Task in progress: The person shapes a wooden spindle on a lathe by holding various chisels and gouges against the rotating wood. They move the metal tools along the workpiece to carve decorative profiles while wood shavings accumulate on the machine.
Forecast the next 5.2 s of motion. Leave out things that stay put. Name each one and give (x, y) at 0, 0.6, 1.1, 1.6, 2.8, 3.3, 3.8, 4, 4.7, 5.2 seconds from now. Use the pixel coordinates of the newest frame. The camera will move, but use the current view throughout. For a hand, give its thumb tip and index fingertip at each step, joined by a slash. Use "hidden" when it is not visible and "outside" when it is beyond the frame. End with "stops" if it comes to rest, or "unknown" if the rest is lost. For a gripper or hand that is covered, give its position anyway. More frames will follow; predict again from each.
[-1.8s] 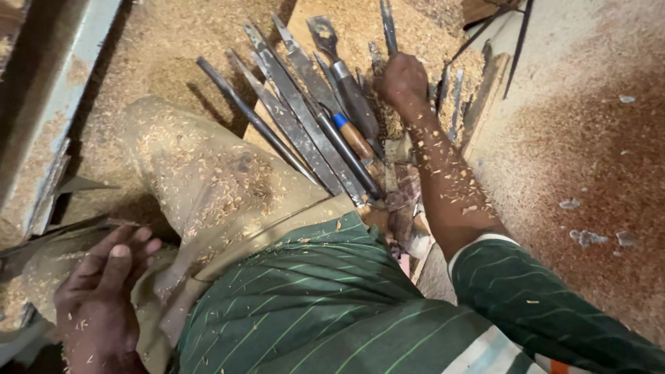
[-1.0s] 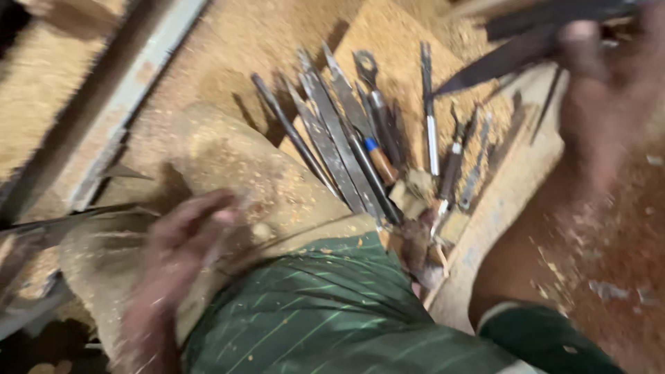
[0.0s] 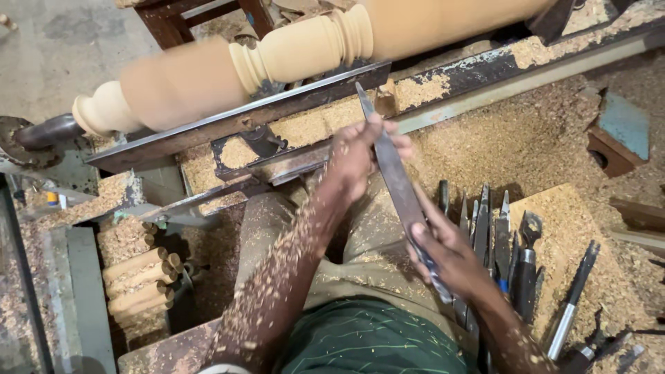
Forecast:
flat double-ended steel chisel: (401, 190) (386, 157) (399, 147) (376, 155) (392, 146) (386, 150) (367, 152) (367, 152) (397, 139) (415, 131)
left hand: (376, 114)/(395, 128) (351, 67)/(375, 82) (346, 62)/(377, 81) (348, 60)/(374, 86) (348, 59)/(366, 73) (349, 59)/(364, 71) (356, 58)/(375, 87) (357, 56)/(373, 87) (351, 57)/(366, 75) (345, 57)/(371, 75)
right hand: (412, 227)/(415, 183) (394, 184)/(400, 146) (411, 168)/(410, 131) (379, 186)/(391, 144) (404, 173)/(407, 136) (394, 173)/(400, 136) (364, 187)/(384, 144) (363, 186)/(383, 145) (408, 166)/(410, 128) (428, 148)/(415, 117)

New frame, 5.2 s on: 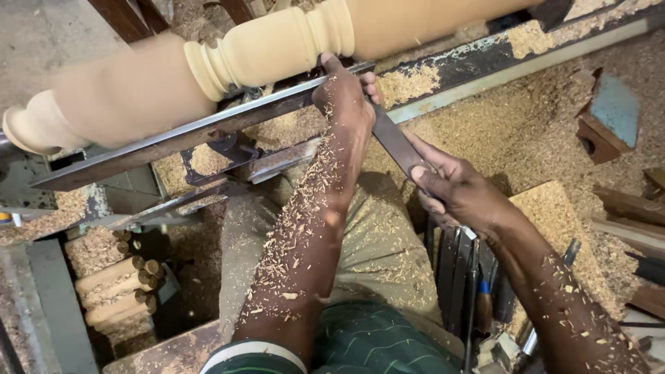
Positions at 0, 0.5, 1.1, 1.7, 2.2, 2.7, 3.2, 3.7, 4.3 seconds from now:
flat double-ended steel chisel: (400, 149) (365, 162) (352, 168) (350, 169) (355, 168) (377, 158) (398, 144) (391, 150) (357, 169)
left hand: (323, 53)/(354, 73) (333, 52)/(355, 72) (341, 57)/(355, 76) (341, 56)/(355, 78) (342, 58)/(349, 67) (336, 53)/(357, 74) (325, 53)/(350, 72) (325, 56)/(351, 73) (340, 60)/(352, 73)
right hand: (413, 172)/(400, 131) (366, 200)/(380, 149) (343, 206)/(368, 159) (339, 204)/(362, 159) (346, 206)/(369, 160) (381, 193)/(390, 145) (419, 172)/(407, 131) (408, 179)/(404, 137) (348, 206)/(370, 154)

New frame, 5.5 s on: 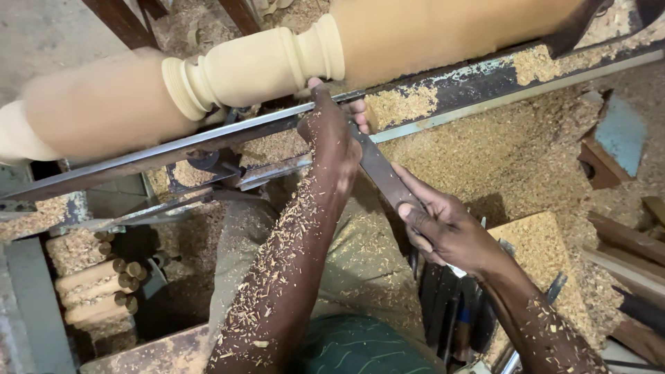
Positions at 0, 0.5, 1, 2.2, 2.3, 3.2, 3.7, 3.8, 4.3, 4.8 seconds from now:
flat double-ended steel chisel: (384, 177) (391, 169) (394, 164) (346, 183) (346, 180) (350, 175) (361, 180) (370, 187) (394, 180) (396, 174)
left hand: (315, 80)/(336, 97) (316, 84)/(342, 95) (319, 85)/(342, 89) (306, 101)/(337, 111) (307, 95)/(339, 107) (304, 93)/(340, 106) (315, 103)/(349, 112) (318, 106)/(352, 114) (309, 88)/(341, 103) (308, 85)/(332, 92)
right hand: (403, 211)/(394, 164) (418, 202)/(404, 157) (425, 199)/(408, 154) (350, 216)/(359, 166) (350, 214)/(360, 162) (357, 208)/(370, 154) (371, 220)/(379, 165) (380, 229)/(379, 175) (396, 217)/(384, 152) (393, 201)/(371, 133)

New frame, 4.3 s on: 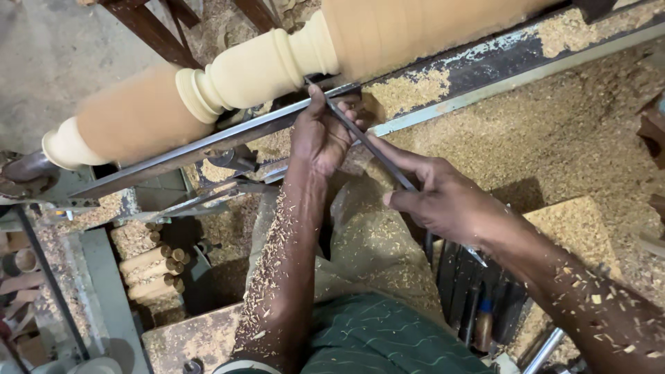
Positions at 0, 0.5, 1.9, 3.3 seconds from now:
flat double-ended steel chisel: (393, 169) (392, 164) (376, 164) (378, 161)
right hand: (388, 206)/(378, 143) (381, 192)/(360, 126) (377, 184)/(381, 137) (382, 183)/(385, 134)

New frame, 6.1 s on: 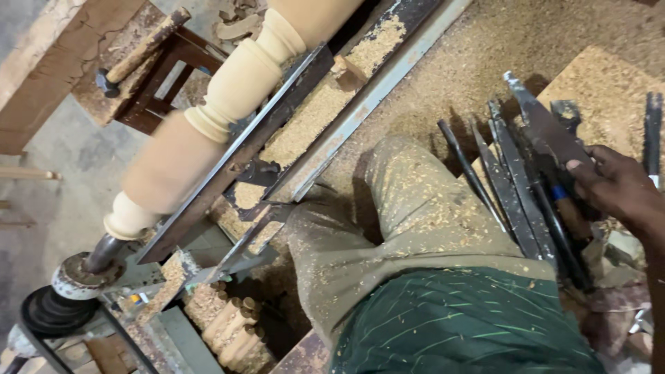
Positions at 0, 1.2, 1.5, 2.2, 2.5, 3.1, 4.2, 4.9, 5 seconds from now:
flat double-ended steel chisel: (566, 149) (406, 160) (387, 167) (353, 149) (347, 147) (356, 145) (370, 122) (347, 146) (345, 150)
left hand: outside (346, 116)/(367, 118) (311, 102)/(339, 97) (294, 86)/(311, 80) (286, 81)/(311, 82) (293, 83)/(313, 82) (279, 79)/(309, 77) (285, 74)/(304, 75) (286, 72)/(314, 78)
right hand: (573, 167)/(573, 167) (427, 205)/(423, 147) (412, 194)/(391, 159) (362, 178)/(357, 131) (353, 176)/(351, 129) (367, 170)/(359, 130) (373, 135)/(357, 105) (344, 169)/(339, 127) (342, 173)/(342, 131)

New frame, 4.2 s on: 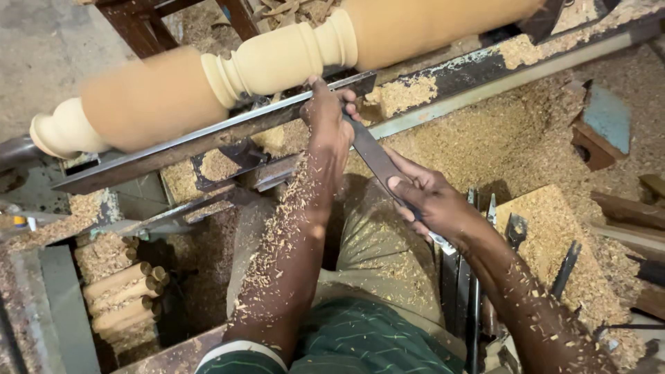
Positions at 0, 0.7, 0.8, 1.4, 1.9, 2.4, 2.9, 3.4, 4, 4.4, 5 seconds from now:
flat double-ended steel chisel: (379, 163) (348, 174) (344, 176) (371, 163) (377, 169) (349, 172) (353, 172) (377, 163) (351, 172) (335, 180) (337, 179)
left hand: (311, 74)/(338, 88) (318, 72)/(334, 83) (319, 71)/(341, 90) (329, 64)/(345, 76) (315, 81)/(346, 98) (312, 73)/(340, 96) (316, 72)/(342, 95) (309, 78)/(345, 93) (315, 74)/(334, 87) (320, 73)/(346, 102) (319, 75)/(346, 101)
right hand: (388, 183)/(381, 146) (347, 201)/(357, 158) (342, 204)/(357, 162) (369, 191)/(371, 154) (381, 189)/(383, 157) (351, 204)/(359, 160) (355, 201)/(363, 157) (387, 184)/(380, 148) (352, 200)/(359, 156) (329, 207)/(347, 166) (333, 206)/(349, 166)

